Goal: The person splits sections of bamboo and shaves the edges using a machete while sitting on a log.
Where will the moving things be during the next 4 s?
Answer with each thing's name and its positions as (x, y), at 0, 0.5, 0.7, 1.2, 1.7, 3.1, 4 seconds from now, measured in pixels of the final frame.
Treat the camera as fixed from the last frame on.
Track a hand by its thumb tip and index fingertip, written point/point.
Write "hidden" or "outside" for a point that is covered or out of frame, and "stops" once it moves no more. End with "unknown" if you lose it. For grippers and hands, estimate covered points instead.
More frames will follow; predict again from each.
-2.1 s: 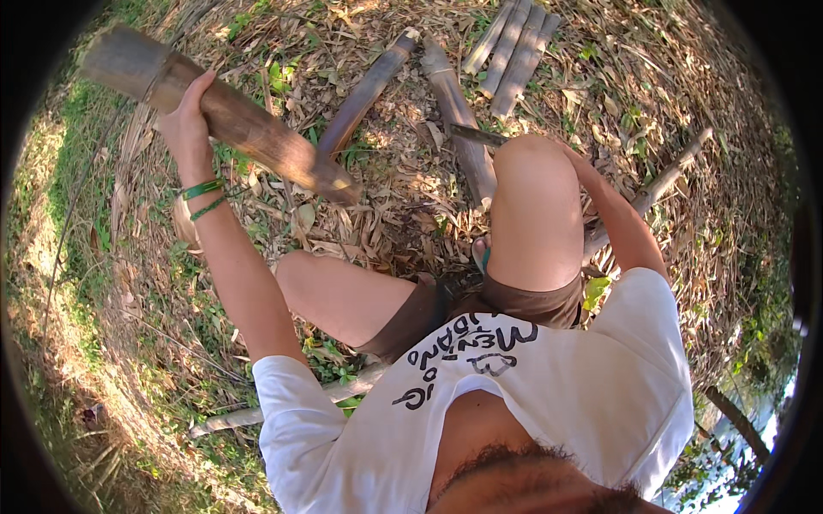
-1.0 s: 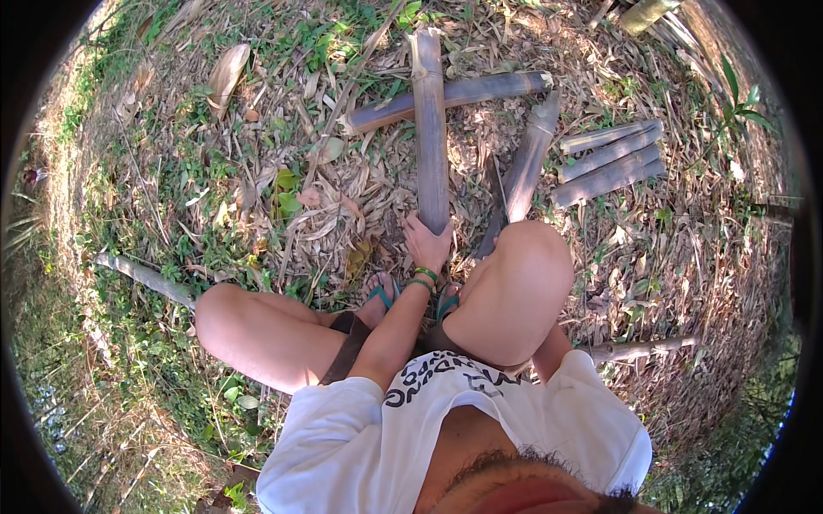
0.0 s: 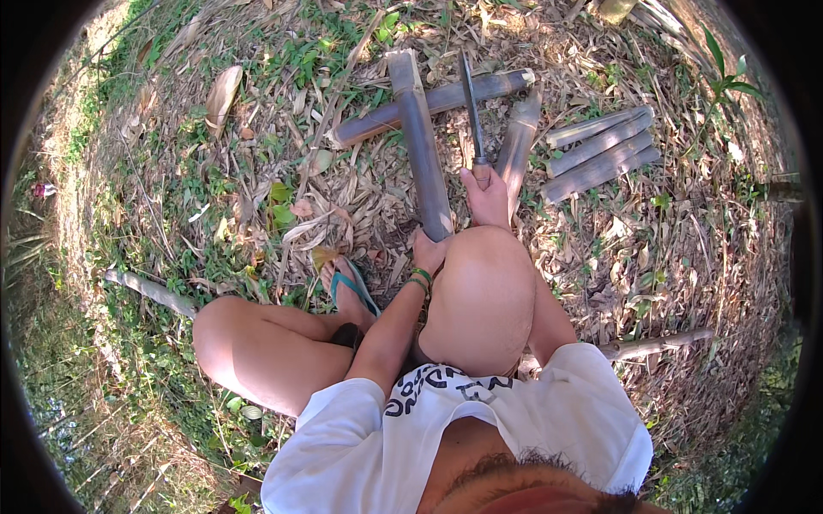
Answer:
machete with wooden handle: (475, 126) (436, 131) (491, 19) (437, 131) (435, 133) (426, 130) (481, 131)
right hand: (462, 173)/(467, 180) (434, 161)/(440, 177) (469, 57)/(459, 65) (442, 149)/(447, 172) (438, 152)/(439, 177) (430, 148)/(439, 170) (469, 169)/(469, 187)

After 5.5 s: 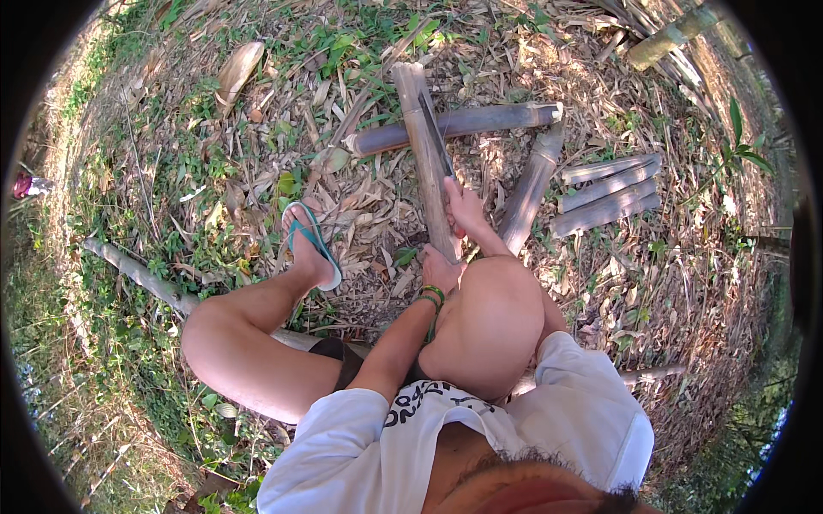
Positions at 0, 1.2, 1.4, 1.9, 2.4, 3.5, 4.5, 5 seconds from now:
machete with wooden handle: (440, 152) (456, 120) (431, 155) (467, 80) (424, 160) (501, 145) outside (468, 122)
brown bamboo piece with pale interior: (427, 161) (428, 157) (424, 155) (427, 160) (414, 150) (419, 184) (411, 133) (317, 173)
left hand: (462, 261)/(429, 250) (463, 260)/(433, 253) (464, 260)/(433, 253) (465, 264)/(435, 255) (466, 257)/(432, 251) (434, 250)/(426, 241) (397, 230)/(383, 204) (316, 234)/(327, 231)
right hand: (449, 167)/(454, 160) (449, 159)/(447, 175) (437, 179)/(439, 193) (468, 111)/(462, 132) (426, 178)/(430, 194) (478, 189)/(486, 194) (435, 34)/(445, 37) (434, 163)/(441, 173)

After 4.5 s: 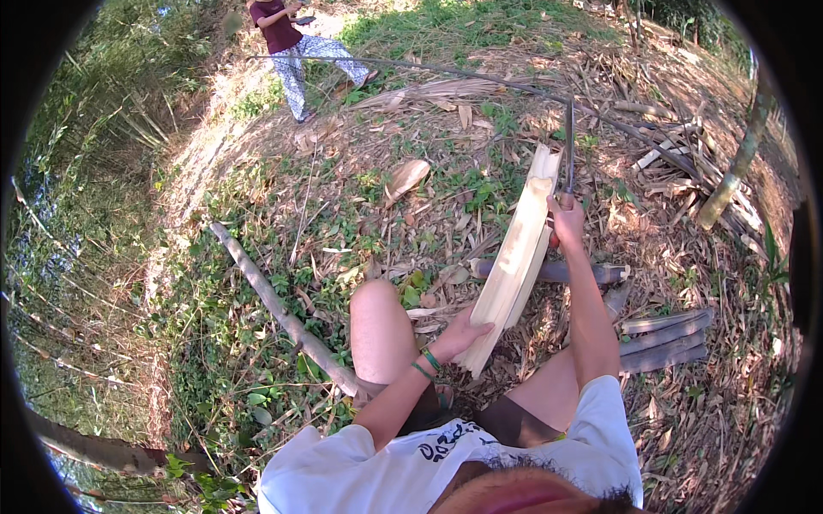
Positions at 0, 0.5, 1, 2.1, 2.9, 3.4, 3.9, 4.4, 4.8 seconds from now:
machete with wooden handle: (570, 164) (550, 266) (516, 268) (570, 241) (611, 213) (543, 254) (534, 257) stops
brown bamboo piece with pale interior: (512, 263) (447, 266) (447, 287) (479, 307) (524, 253) (517, 268) (512, 265) (511, 258) (511, 258)
left hand: (485, 326)/(480, 309) (436, 305)/(442, 307) (432, 320)/(436, 314) (451, 325)/(459, 315) (525, 219)/(523, 231) (506, 237)/(503, 250) (503, 232)/(501, 247) (541, 129)/(571, 20) (616, 159)/(630, 110)
right hand: (540, 199)/(545, 202) (521, 290)/(524, 299) (500, 309)/(513, 309) (542, 297)/(549, 283) (562, 266)/(572, 265) (520, 327)/(526, 336) (516, 319)/(520, 333) (526, 312)/(532, 336) (515, 319)/(525, 340)

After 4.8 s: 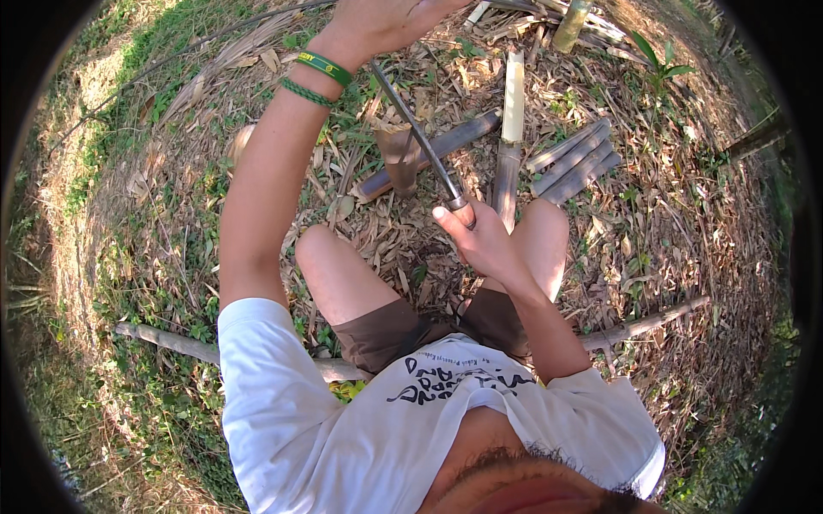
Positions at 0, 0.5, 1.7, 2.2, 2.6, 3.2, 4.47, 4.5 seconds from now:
machete with wooden handle: (422, 141) (420, 150) (419, 154) (393, 175) (354, 157) (363, 133) (376, 157) (376, 155)
brown bamboo piece with pale interior: (400, 158) (400, 158) (385, 144) (390, 143) (368, 120) (390, 128) (407, 137) (409, 137)
thick gray bamboo section: (505, 184) (505, 184) (505, 184) (505, 184) (505, 184) (492, 191) outside outside
left hand: (481, 5)/outside (428, 45)/(432, 15) (331, 91)/(342, 111) (330, 91)/(333, 101) (365, 191)/(351, 198) (337, 186)/(328, 186) (361, 190)/(352, 191) (364, 189)/(354, 189)
right hand: (436, 214)/(457, 229) (433, 205)/(462, 219) (432, 203)/(454, 192) (384, 214)/(390, 219) (387, 176)/(385, 177) (469, 210)/(483, 212) (510, 101)/(554, 44) (501, 114)/(546, 58)

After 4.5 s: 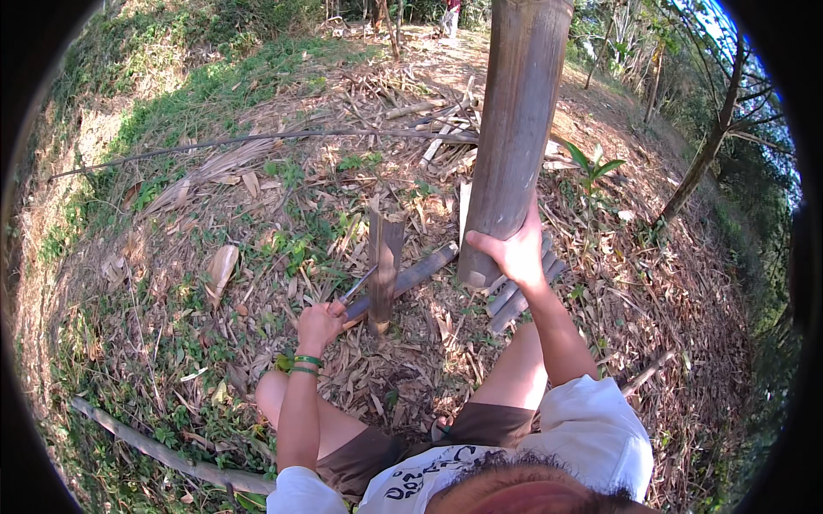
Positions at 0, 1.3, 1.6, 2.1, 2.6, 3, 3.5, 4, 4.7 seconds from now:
machete with wooden handle: (358, 285) (367, 305) (375, 303) (360, 311) (357, 308) (371, 304) (372, 309) (369, 317) (375, 320)
brown bamboo piece with pale interior: (383, 270) (394, 266) (403, 270) (385, 266) (377, 260) (390, 246) (385, 249) (378, 252) (386, 245)
thick gray bamboo section: (517, 128) (480, 137) (428, 286) (449, 154) (429, 156) (413, 285) (459, 190) (443, 184) (433, 233)
left hand: (346, 315)/(337, 315) (347, 326)/(341, 331) (350, 320)/(341, 326) (347, 330)/(338, 332) (343, 327)/(333, 333) (352, 325)/(345, 329) (355, 339)/(348, 340) (354, 339)/(349, 345) (364, 342)/(358, 348)
right hand: (468, 244)/(499, 193) (468, 234)/(487, 194) (442, 328)/(456, 298) (439, 271)/(462, 234) (438, 235)/(460, 191) (433, 325)/(448, 296) (430, 276)/(457, 242) (439, 233)/(459, 201) (435, 278)/(452, 249)

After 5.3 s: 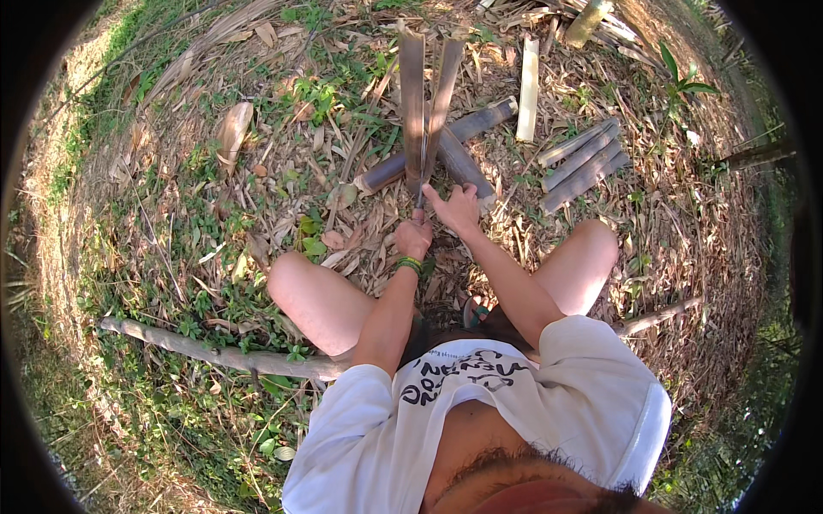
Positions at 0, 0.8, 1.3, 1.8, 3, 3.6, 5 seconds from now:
machete with wooden handle: (423, 173) (424, 186) (427, 192) (446, 205) (504, 139) (629, 121) (601, 125)
brown bamboo piece with pale interior: (411, 109) (391, 133) (350, 160) (370, 155) (387, 141) (566, 132) (606, 149)
narrow split bamboo strip: (441, 103) (469, 115) (469, 115) (469, 115) (469, 115) (469, 115) (433, 110)
left hand: (428, 226)/(421, 230) (329, 93)/(360, 79) (267, 141)/(318, 143) (288, 135)/(346, 135) (182, 236)/(244, 147) (400, 194)/(402, 203) (427, 165)/(426, 179)
right hand: (428, 192)/(451, 191) (424, 237)/(436, 237) (438, 236)/(452, 236) (450, 236)/(452, 241) (455, 153)/(443, 154) (591, 125)/(594, 128) (570, 141)/(569, 142)

